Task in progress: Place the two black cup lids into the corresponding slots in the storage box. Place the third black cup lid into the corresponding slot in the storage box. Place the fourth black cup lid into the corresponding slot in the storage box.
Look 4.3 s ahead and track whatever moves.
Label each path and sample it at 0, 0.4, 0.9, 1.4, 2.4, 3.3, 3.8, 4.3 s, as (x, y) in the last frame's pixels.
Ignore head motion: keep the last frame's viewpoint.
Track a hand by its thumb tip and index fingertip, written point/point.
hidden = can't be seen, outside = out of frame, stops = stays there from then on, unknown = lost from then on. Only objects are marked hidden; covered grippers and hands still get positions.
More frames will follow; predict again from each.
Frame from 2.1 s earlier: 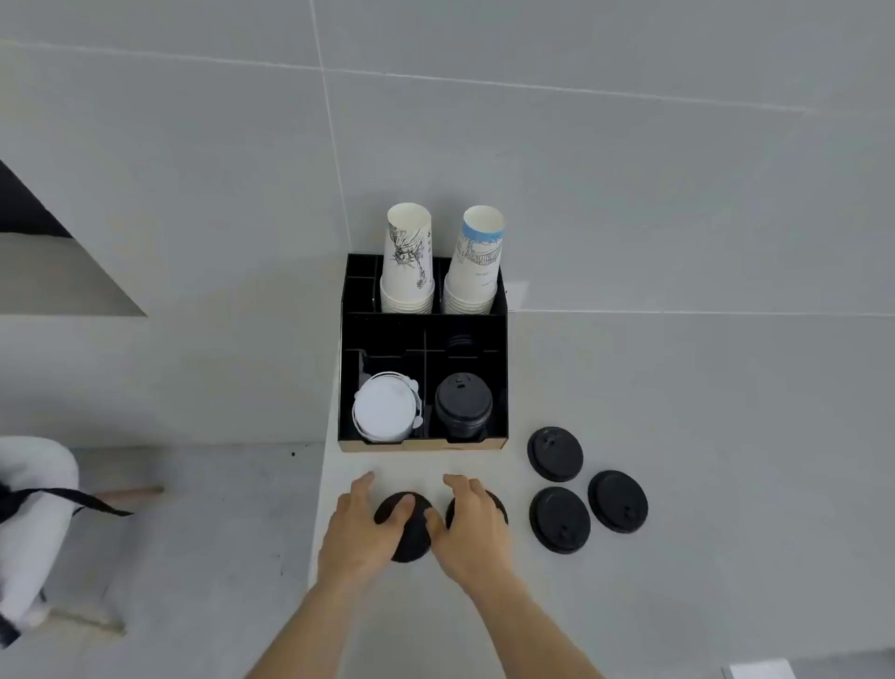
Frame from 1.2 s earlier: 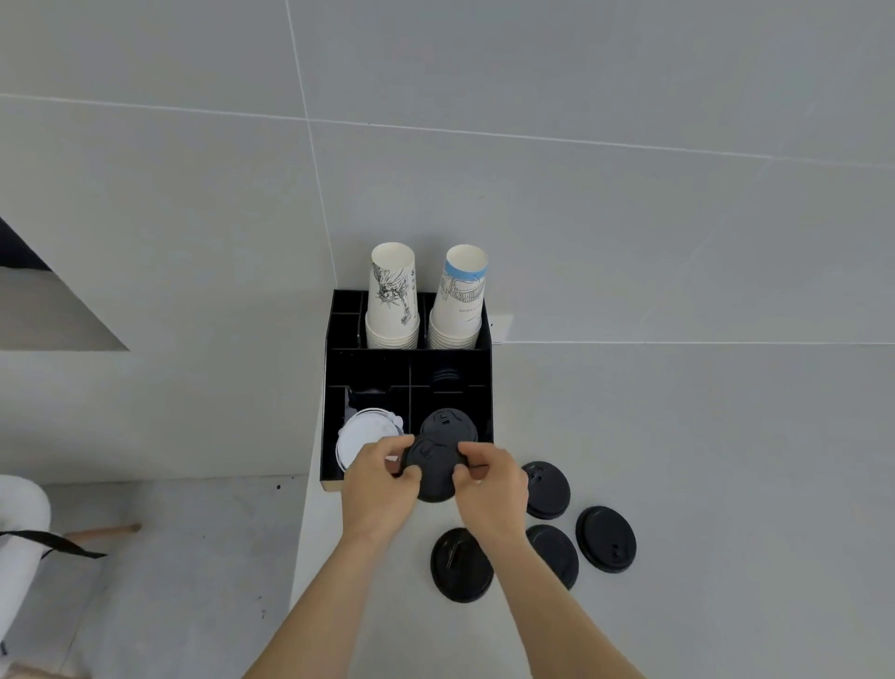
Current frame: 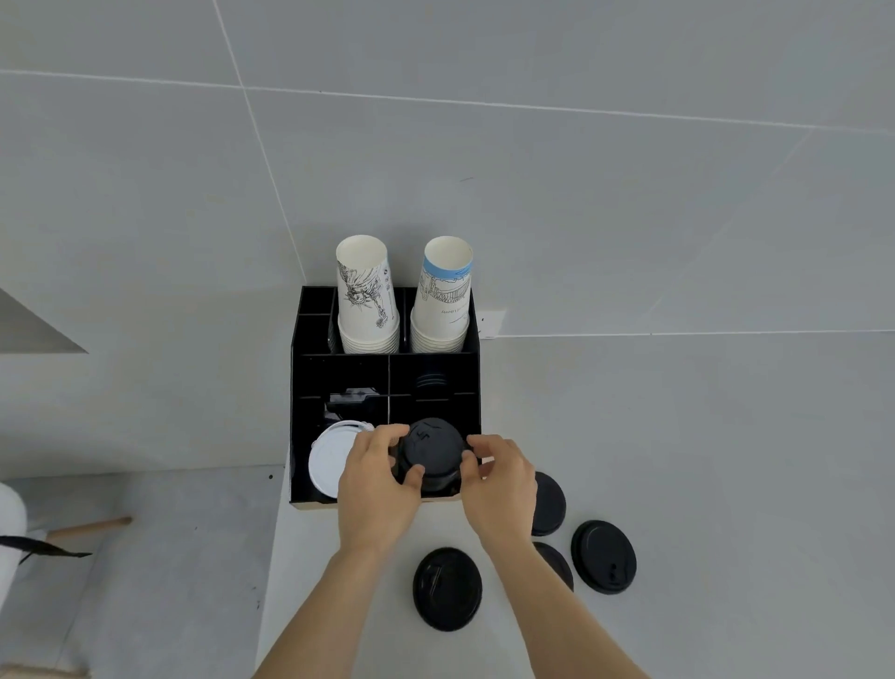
black cup lid: (447, 588) (447, 588) (452, 564) (438, 448) (428, 448) (435, 447) stops
left hand: (422, 467)/(409, 432) (420, 537)/(411, 518) (435, 563)/(434, 544) (423, 451)/(420, 426) (424, 458)/(400, 428) (447, 454)/(448, 442) (551, 506)/(521, 483) (557, 509)/(529, 478)
right hand: (468, 453)/(469, 440) (473, 544)/(479, 528) (471, 542)/(472, 538) (462, 445)/(463, 425) (450, 453)/(451, 429) (520, 457)/(520, 438) (557, 499)/(568, 471) (562, 505)/(561, 480)

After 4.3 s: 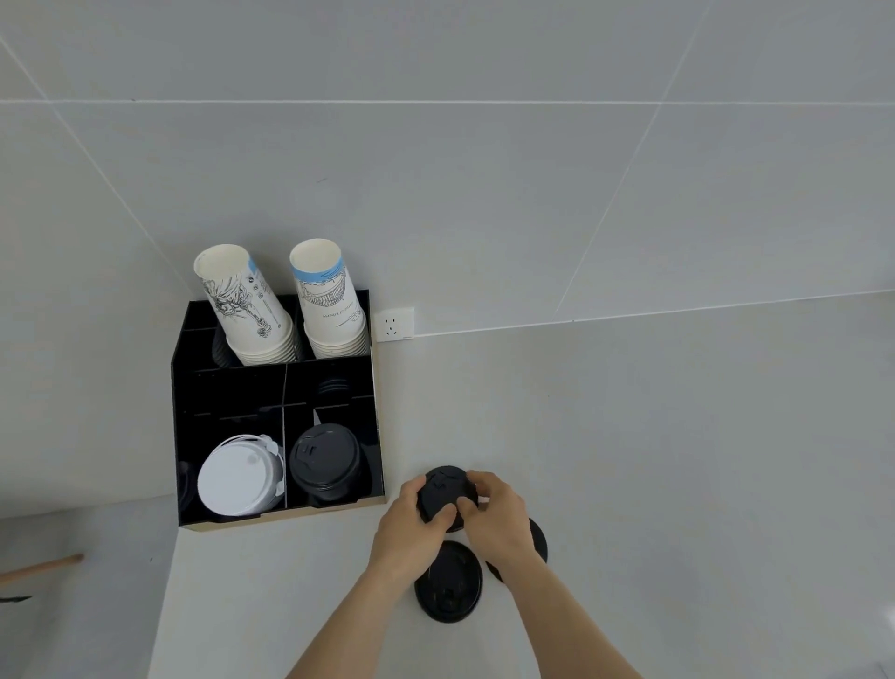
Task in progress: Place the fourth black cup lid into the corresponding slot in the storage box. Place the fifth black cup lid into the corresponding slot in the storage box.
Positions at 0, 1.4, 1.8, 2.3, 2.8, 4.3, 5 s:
black cup lid: (447, 497) (324, 451) (324, 456) (323, 453) (323, 453) hidden hidden
black cup lid: (447, 581) (447, 581) (447, 581) (447, 581) (446, 584) (318, 455) (322, 451)
left hand: (452, 505)/(432, 476) (312, 464)/(296, 434) (314, 468)/(295, 439) (331, 478)/(322, 449) (437, 579)/(417, 540) (308, 473)/(288, 440) (292, 465)/(274, 432)
right hand: (463, 501)/(468, 476) (345, 450)/(349, 430) (346, 453)/(351, 432) (403, 468)/(400, 457) (467, 566)/(479, 542) (344, 454)/(342, 431) (379, 447)/(377, 425)

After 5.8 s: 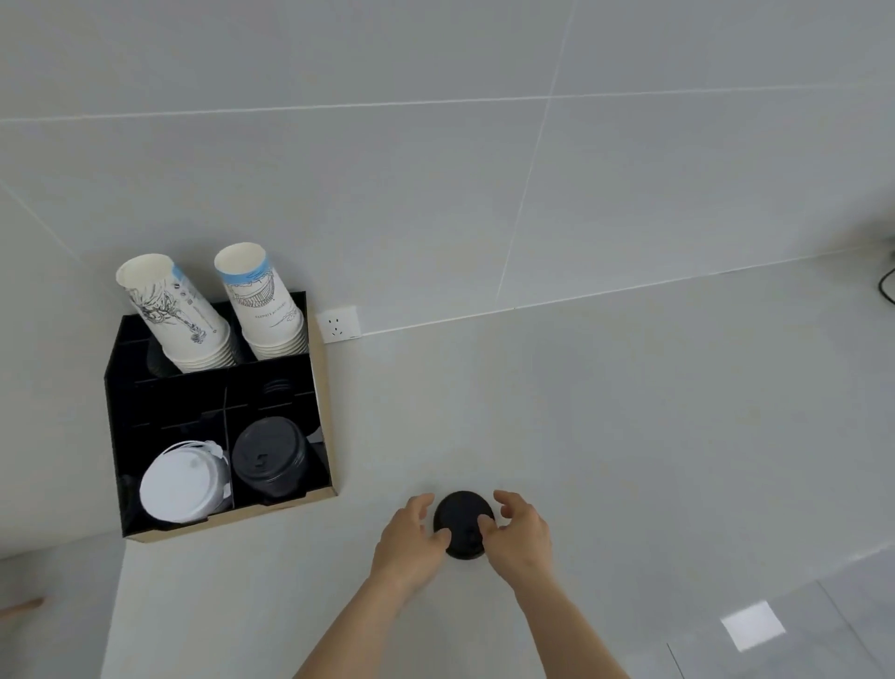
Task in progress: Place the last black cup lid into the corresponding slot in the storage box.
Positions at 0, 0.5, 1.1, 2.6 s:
black cup lid: (463, 525) (455, 516) (336, 424) (272, 453)
left hand: (445, 528)/(431, 490) (455, 540)/(440, 495) (311, 432)/(305, 406) (246, 463)/(235, 443)
right hand: (482, 518)/(496, 491) (474, 519)/(485, 492) (360, 419)/(357, 406) (285, 446)/(283, 431)

